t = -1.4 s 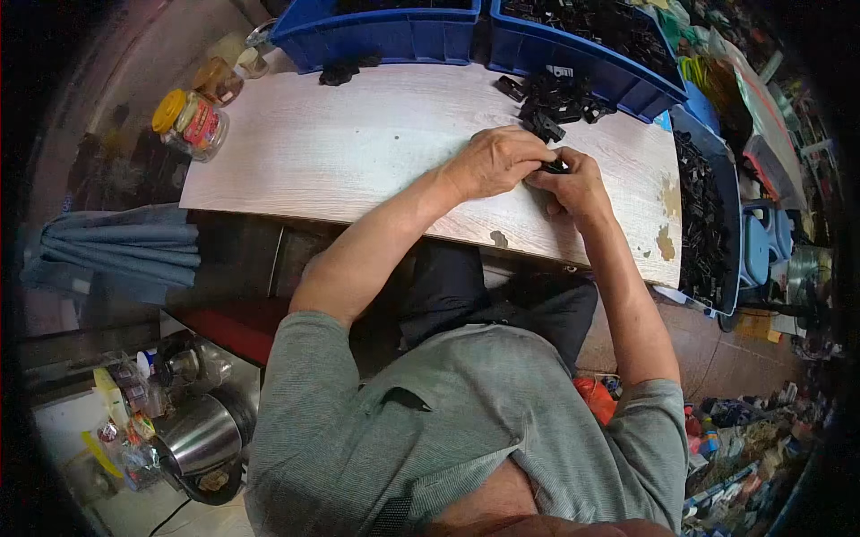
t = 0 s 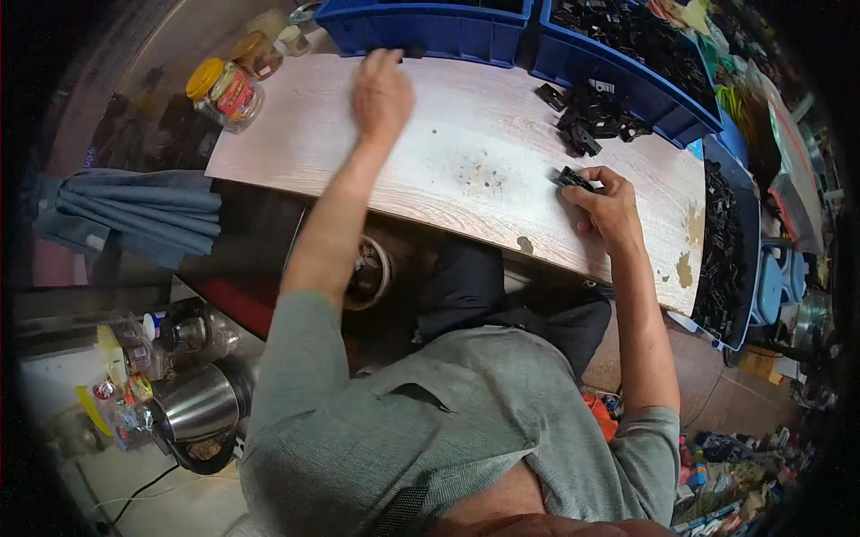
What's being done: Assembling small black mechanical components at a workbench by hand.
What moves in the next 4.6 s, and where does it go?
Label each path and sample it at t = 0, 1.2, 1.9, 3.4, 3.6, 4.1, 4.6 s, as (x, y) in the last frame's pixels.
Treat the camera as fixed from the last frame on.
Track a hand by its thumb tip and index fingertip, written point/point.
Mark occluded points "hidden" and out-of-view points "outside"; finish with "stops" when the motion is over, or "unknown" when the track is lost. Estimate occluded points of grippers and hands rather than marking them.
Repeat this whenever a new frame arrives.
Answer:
small black insert: hidden (457, 90) (508, 126) (541, 131) (515, 122) (542, 135) (536, 147)
black plastic housing: hidden (584, 142) (577, 160) (582, 164) (583, 165) (573, 155) (546, 150)
left hand: (398, 68)/(399, 54) (447, 89)/(447, 87) (501, 132)/(498, 113) (524, 143)/(531, 127) (507, 127)/(510, 109) (530, 138)/(535, 127) (526, 149)/(536, 138)
right hand: (567, 186)/(575, 181) (622, 154)/(626, 155) (573, 176)/(580, 184) (559, 167)/(569, 161) (558, 165)/(570, 157) (544, 152)/(555, 145) (534, 160)/(540, 140)

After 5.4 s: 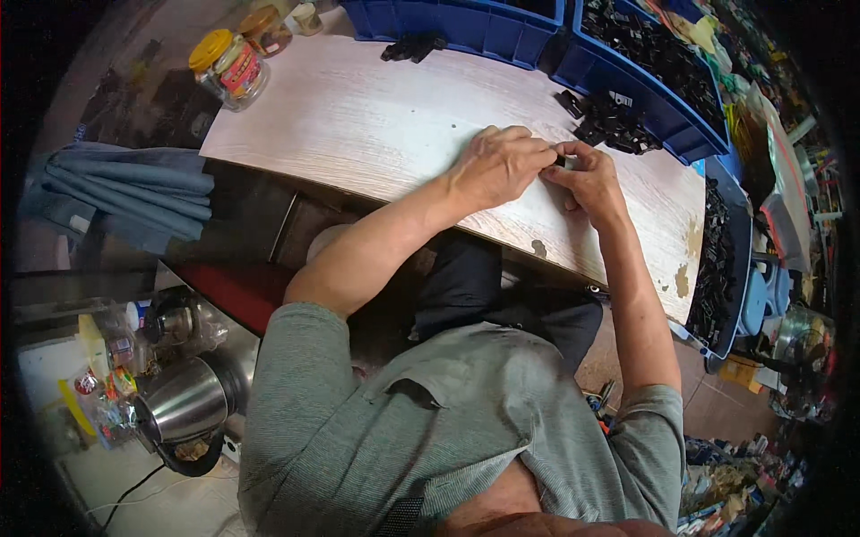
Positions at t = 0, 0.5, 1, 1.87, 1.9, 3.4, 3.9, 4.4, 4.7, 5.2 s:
small black insert: (559, 158) (596, 168) hidden hidden hidden hidden hidden hidden hidden hidden
black plastic housing: (563, 160) (599, 170) hidden hidden hidden hidden hidden hidden hidden hidden
small black insert: hidden hidden (430, 64) (483, 120) (485, 122) (558, 166) (567, 173) (562, 165) (665, 178) hidden
black plastic housing: hidden (589, 170) (589, 170) (582, 156) (582, 156) (564, 171) (571, 175) (566, 167) (667, 180) hidden
small black insert: hidden hidden hidden (411, 68) (411, 68) (411, 68) (411, 68) (411, 68) (411, 64) (485, 103)
left hand: (535, 165)/(548, 157) (393, 48)/(399, 37) (431, 70)/(437, 56) (483, 121)/(488, 111) (477, 123)/(480, 114) (544, 166)/(556, 156) (548, 174)/(567, 164) (510, 135)/(524, 127) (405, 68)/(411, 60) (480, 118)/(484, 108)
right hand: (544, 167)/(552, 158) (595, 188)/(599, 184) (654, 196)/(661, 189) (575, 166)/(588, 166) (574, 166)/(587, 167) (552, 179)/(558, 164) (550, 183)/(557, 169) (561, 181)/(569, 171) (666, 187)/(668, 188) (632, 160)/(641, 147)

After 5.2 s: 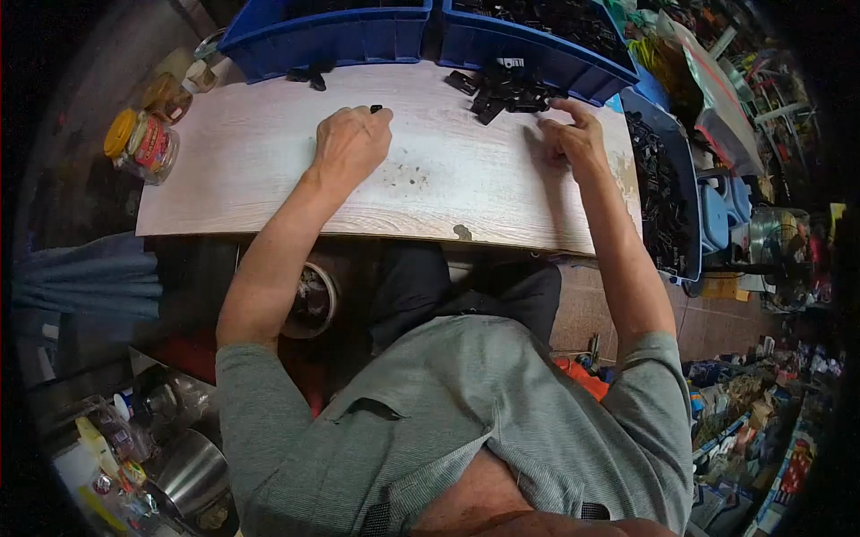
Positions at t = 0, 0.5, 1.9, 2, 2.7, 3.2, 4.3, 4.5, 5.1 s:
small black insert: (376, 109) (389, 123) (506, 154) (506, 154) (597, 128) hidden hidden hidden hidden
black plastic housing: (535, 105) (520, 118) (512, 155) (511, 155) (600, 130) hidden hidden hidden hidden
small black insert: (298, 75) (298, 75) (298, 75) (298, 75) (305, 89) (310, 98) (497, 128) (509, 143) (520, 151)
black plastic housing: hidden hidden hidden hidden (543, 102) (540, 103) (513, 140) (514, 146) (524, 153)
left hand: (377, 124)/(379, 114) (383, 126)/(384, 109) (482, 159)/(502, 148) (481, 162)/(499, 150) (306, 76)/(301, 73) (303, 104)/(303, 96) (486, 132)/(493, 119) (493, 141)/(506, 133) (495, 157)/(512, 148)
right hand: (540, 118)/(548, 103) (526, 120)/(531, 116) (497, 166)/(501, 153) (497, 166)/(501, 153) (603, 134)/(605, 137) (551, 101)/(562, 94) (513, 151)/(520, 140) (509, 156)/(513, 146) (511, 161)/(513, 150)

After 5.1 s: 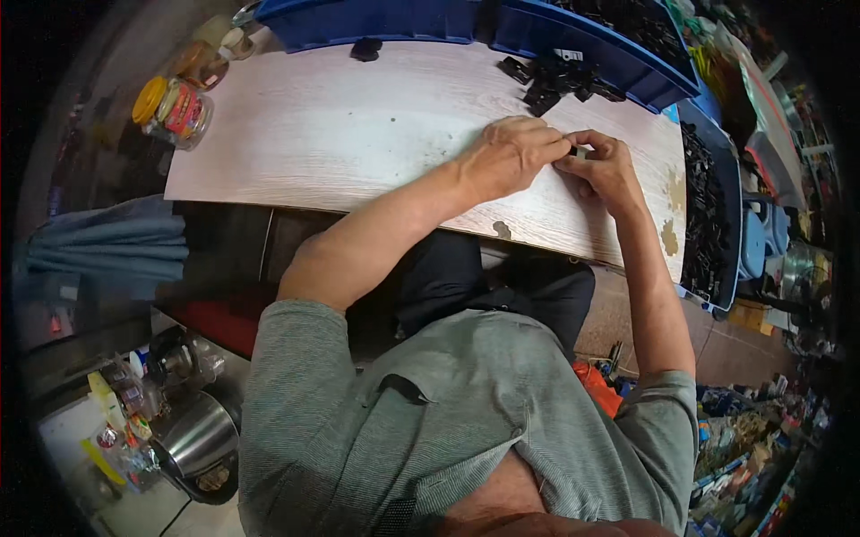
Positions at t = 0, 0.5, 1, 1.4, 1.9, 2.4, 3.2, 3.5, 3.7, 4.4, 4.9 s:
small black insert: (571, 150) (614, 135) hidden hidden hidden hidden hidden hidden hidden hidden hidden
black plastic housing: (575, 152) (613, 136) hidden hidden hidden hidden hidden hidden hidden hidden hidden
small black insert: (364, 54) (372, 54) (379, 70) (448, 104) (553, 133) (568, 151) (558, 151) (650, 133) hidden hidden hidden
black plastic housing: (609, 93) (609, 93) (609, 93) (617, 96) (569, 149) (575, 153) (563, 154) (655, 136) hidden hidden hidden
small black insert: hidden hidden (368, 45) (368, 45) (368, 45) (368, 45) (368, 45) (377, 43) (387, 53) (449, 101) (489, 102)
black plastic housing: hidden hidden hidden hidden hidden hidden hidden hidden hidden (596, 92) (602, 124)
left hand: (545, 152)/(563, 146) (362, 54)/(367, 44) (372, 74)/(367, 69) (433, 110)/(439, 95) (534, 132)/(545, 119) (548, 147)/(567, 141) (521, 126)/(536, 117) (367, 47)/(375, 34) (374, 52)/(385, 42) (437, 113)/(437, 106) (481, 108)/(479, 92)
right hand: (560, 159)/(563, 147) (622, 146)/(622, 146) (629, 110)/(642, 102) (609, 106)/(621, 96) (568, 162)/(576, 150) (559, 165)/(564, 150) (562, 165)/(569, 154) (651, 143)/(653, 144) (664, 137)/(666, 142) (594, 81)/(596, 95) (607, 130)/(606, 141)

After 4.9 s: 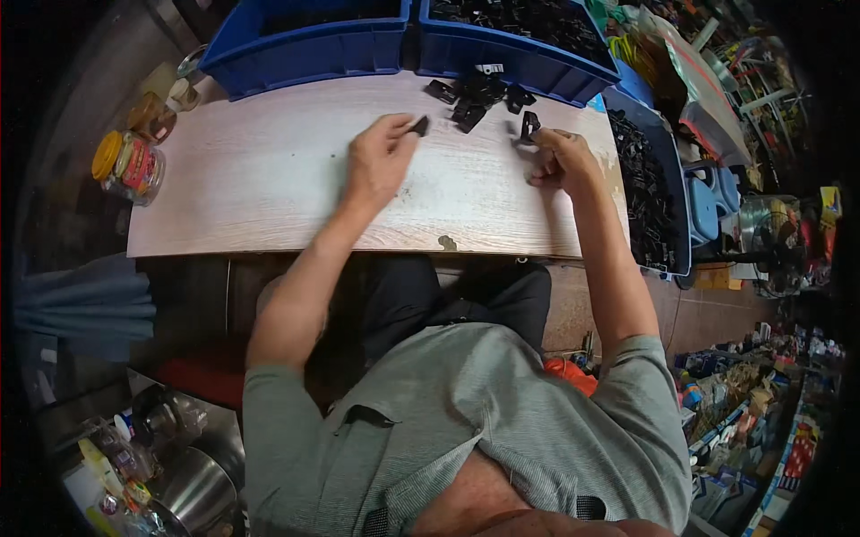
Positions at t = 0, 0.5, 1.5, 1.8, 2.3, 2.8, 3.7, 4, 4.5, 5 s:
small black insert: (419, 126) (472, 140) (471, 157) (480, 159) (521, 152) hidden hidden hidden hidden hidden
black plastic housing: (529, 128) (485, 140) (473, 158) (480, 160) (522, 152) hidden hidden hidden hidden hidden
left hand: (413, 133)/(409, 118) (475, 144)/(476, 127) (454, 159)/(468, 148) (454, 169)/(472, 156) (445, 154)/(428, 110) (477, 136)/(459, 104) (337, 49)/(317, 15) (331, 92)/(319, 71) (311, 50)/(297, 44) (306, 39)/(272, 27)
right hand: (535, 132)/(536, 143) (481, 157)/(486, 157) (467, 170)/(470, 150) (465, 171)/(469, 155) (527, 159)/(530, 158) (620, 154)/(616, 154) (427, 63)/(432, 69) (411, 40)/(423, 53) (408, 55)/(419, 56) (408, 55)/(418, 58)

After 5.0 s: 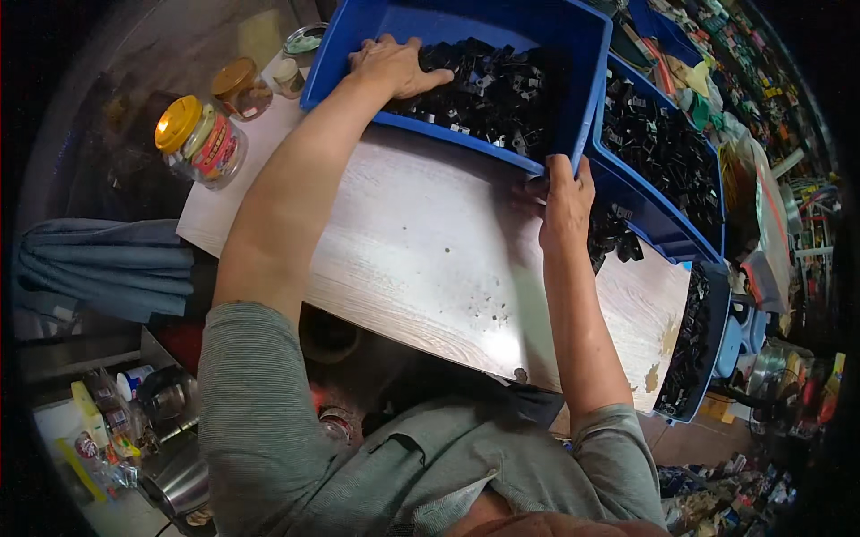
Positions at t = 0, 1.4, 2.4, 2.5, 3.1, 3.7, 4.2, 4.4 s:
handful of small black parts: hidden hidden (489, 77) (488, 77) (480, 27) (453, 151) (445, 162) (445, 162)
left hand: (449, 77)/(412, 40) (493, 118)/(501, 81) (483, 96)/(498, 79) (482, 94)/(496, 78) (497, 42)/(493, 23) (468, 184)/(475, 162) (480, 56)/(446, 22) (516, 91)/(485, 61)
right hand: (554, 158)/(558, 158) (553, 156)/(554, 156) (562, 134)/(554, 140) (561, 134)/(553, 140) (558, 128)/(537, 136) (559, 126)/(537, 135) (557, 128)/(534, 144) (554, 127)/(529, 145)

